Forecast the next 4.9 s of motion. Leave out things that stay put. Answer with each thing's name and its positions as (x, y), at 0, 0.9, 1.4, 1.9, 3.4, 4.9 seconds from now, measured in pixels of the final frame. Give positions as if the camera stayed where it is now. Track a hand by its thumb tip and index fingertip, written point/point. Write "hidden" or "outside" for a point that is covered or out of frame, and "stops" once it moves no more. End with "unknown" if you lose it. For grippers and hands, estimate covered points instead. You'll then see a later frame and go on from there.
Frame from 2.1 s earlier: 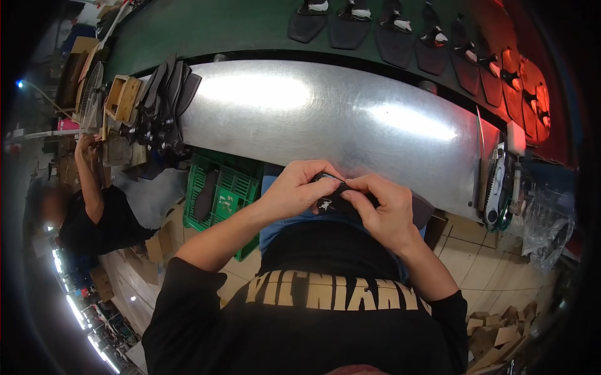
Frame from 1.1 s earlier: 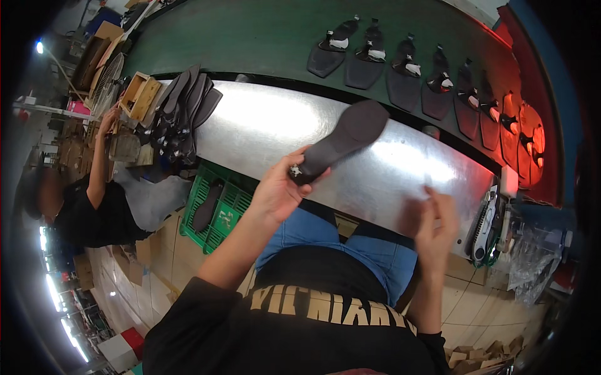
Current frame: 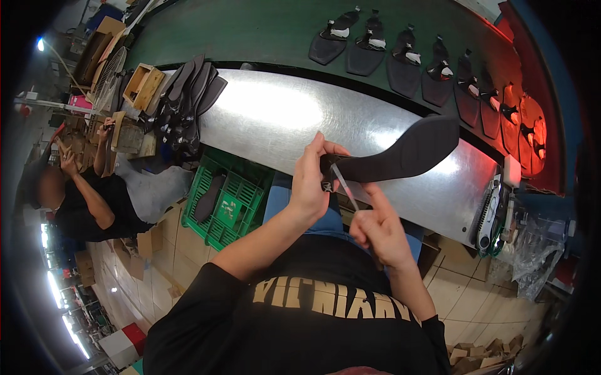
black shoe sole with heel: (394, 161) (398, 178) (337, 107) (353, 118) (314, 92) hidden
thin metal file with wooden handle: (355, 206) (351, 201) (363, 188) (347, 200) hidden (481, 195)
left hand: (313, 136)/(342, 154) (284, 135)/(345, 163) (323, 129)/(348, 144) (321, 121)/(352, 145) (350, 162)/(353, 125) (323, 26)/(319, 23)
right hand: (361, 210)/(357, 182) (350, 207)/(349, 200) (366, 194)/(367, 195) (342, 218)/(347, 220) (438, 164)/(424, 144) (449, 179)/(449, 164)

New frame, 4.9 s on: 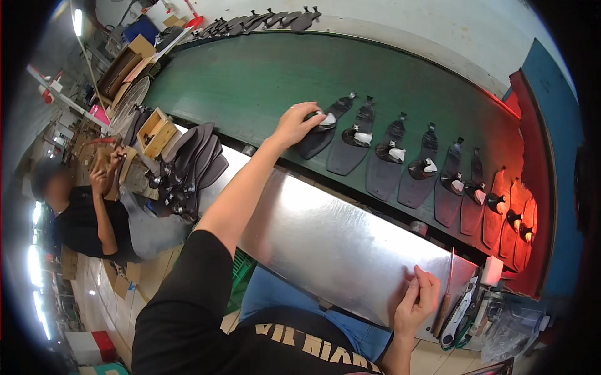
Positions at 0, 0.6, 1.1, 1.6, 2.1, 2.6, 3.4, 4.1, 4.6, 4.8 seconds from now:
black shoe sole: (321, 133) (310, 125) (389, 300) (343, 306) (339, 305) (339, 310) (336, 316) (356, 279) (353, 296) (357, 300)
black and white shoe heel: (323, 120) (297, 102) (319, 277) (311, 288) (304, 290) (304, 293) (310, 303) (333, 266) (329, 266) (334, 270)
left hand: (321, 116)/(319, 111) (300, 110)/(295, 96) (308, 277)/(319, 264) (300, 286)/(311, 270) (298, 289)/(305, 271) (298, 294)/(307, 276) (295, 301)/(312, 294) (319, 265)/(344, 253) (311, 116)/(307, 100) (314, 106)/(306, 90)
right hand: (416, 282)/(418, 269) (410, 282)/(409, 275) (374, 311)/(391, 288) (324, 317)/(339, 295) (326, 319)/(334, 297) (324, 319)/(331, 297) (326, 322)/(329, 303) (339, 286)/(340, 269) (341, 288)/(338, 273) (345, 292)/(342, 277)

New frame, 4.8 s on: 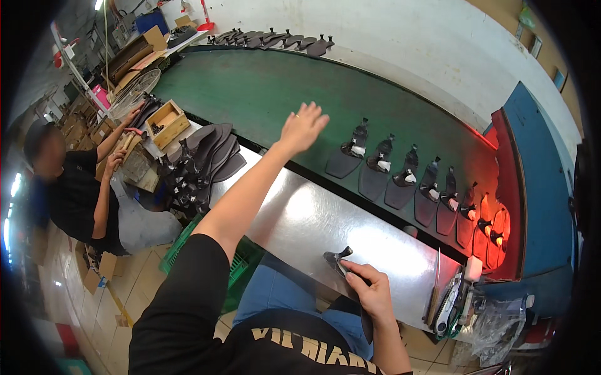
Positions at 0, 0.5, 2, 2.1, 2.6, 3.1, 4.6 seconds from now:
black shoe sole: (355, 289) (359, 284) (336, 305) (336, 305) (337, 294) (342, 303) (355, 283)
black and white shoe heel: (338, 258) (340, 258) (323, 282) (324, 282) (322, 279) (324, 291) (315, 258)
left hand: (326, 122)/(319, 108) (329, 233)/(337, 239) (328, 261)/(326, 280) (328, 261)/(326, 280) (326, 259)/(325, 278) (328, 273)/(333, 278) (331, 262)/(331, 258)
right hand: (348, 277)/(345, 264) (351, 282)/(348, 265) (321, 305)/(328, 295) (321, 305)/(328, 294) (323, 301)/(329, 293) (339, 299)/(345, 292) (398, 275)/(406, 262)

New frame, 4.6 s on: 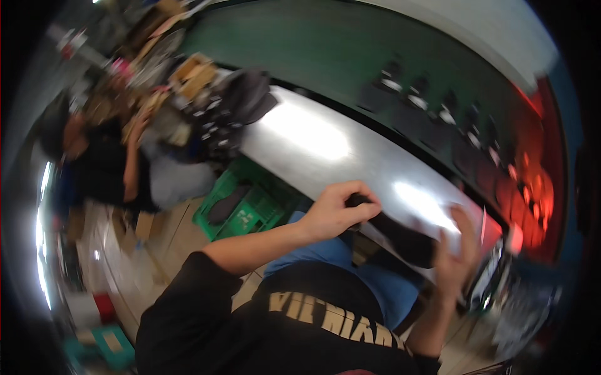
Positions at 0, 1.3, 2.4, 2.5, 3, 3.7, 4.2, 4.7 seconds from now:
black shoe sole: (399, 234) (401, 179) (418, 206) (423, 208) (417, 224) (373, 153) (398, 171) (397, 159)
black and white shoe heel: (358, 202) (347, 197) (364, 220) (365, 216) (356, 216) (365, 228) (361, 230) (380, 218)
thin metal file with wooden handle: (482, 234) (504, 156) (404, 240) (386, 245) (386, 246) (385, 242) (376, 247) (381, 248)
left hand: (375, 208)/(375, 203) (350, 179)/(360, 179) (370, 189)/(378, 204) (363, 179)/(379, 203) (335, 172)/(368, 209) (360, 179)/(376, 210) (362, 176)/(381, 215) (369, 174)/(395, 190)
right hand: (444, 231)/(454, 218) (505, 157)/(504, 150) (398, 241)/(397, 220) (388, 245)/(391, 221) (385, 250)/(381, 245) (383, 247)/(386, 247) (376, 252)/(377, 251) (384, 252)/(394, 218)

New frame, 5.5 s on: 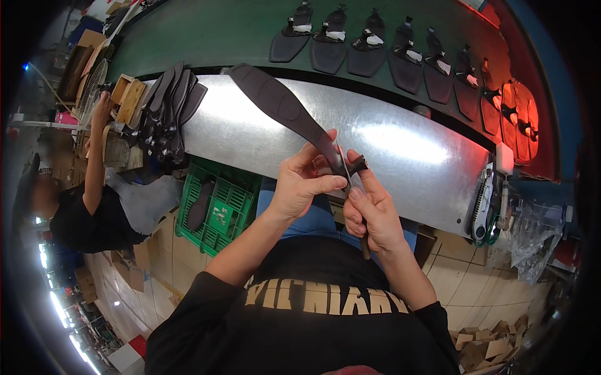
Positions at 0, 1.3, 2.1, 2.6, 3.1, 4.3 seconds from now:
black shoe sole: (291, 112) (165, 100) hidden hidden hidden hidden
black shoe sole: (291, 39) (291, 39) (291, 39) (291, 39) (284, 31) (380, 206)
black and white shoe heel: (299, 28) (299, 28) (299, 28) (297, 37) (281, 30) (339, 186)
thin metal file with wooden handle: (352, 192) (442, 133) (429, 78) (468, 171) (481, 179) (477, 189)
left hand: (340, 183)/(334, 134) (131, 124)/(134, 118) (239, 58)/(238, 49) (291, 43)/(282, 30) (281, 38)/(275, 28) (332, 189)/(338, 165)
right hand: (353, 189)/(348, 157) (448, 144)/(441, 123) (436, 88)/(428, 80) (472, 179)/(476, 153) (473, 183)/(482, 161) (371, 220)/(383, 183)

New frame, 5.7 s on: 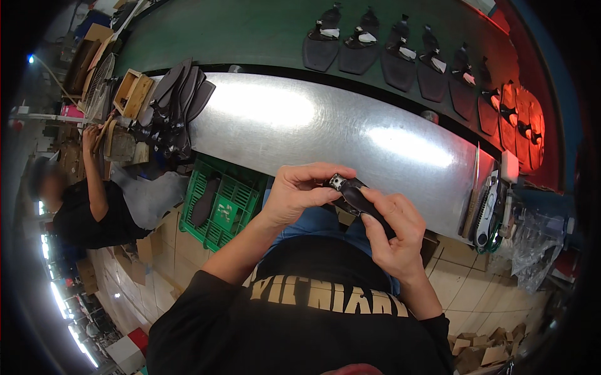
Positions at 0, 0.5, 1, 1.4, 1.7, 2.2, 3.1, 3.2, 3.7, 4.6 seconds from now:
black shoe sole: (370, 207) (376, 226) (378, 214) (377, 216) (372, 220) (381, 214) (387, 210) (385, 181) (374, 145) (400, 182)
black and white shoe heel: (342, 190) (344, 208) (351, 196) (347, 198) (346, 196) (341, 204) (341, 199) (322, 175) (325, 182) (333, 186)
thin metal file with wooden handle: (473, 191) (473, 191) (473, 191) (473, 191) (473, 191) (473, 191) (473, 191) (473, 191) (411, 192) (363, 210)
left hand: (333, 197)/(344, 174) (323, 211)/(344, 197) (332, 198)/(353, 178) (335, 203)/(352, 183) (335, 200)/(351, 182) (338, 192)/(353, 179) (343, 194)/(344, 190) (322, 168)/(327, 163) (327, 159)/(339, 161) (302, 140)/(348, 168)
right hand: (369, 217)/(369, 192) (362, 227)/(363, 200) (366, 215)/(366, 198) (359, 223)/(358, 211) (353, 227)/(357, 214) (365, 214)/(371, 194) (376, 206)/(386, 193) (431, 185)/(447, 167) (414, 202)/(413, 179) (368, 210)/(359, 186)

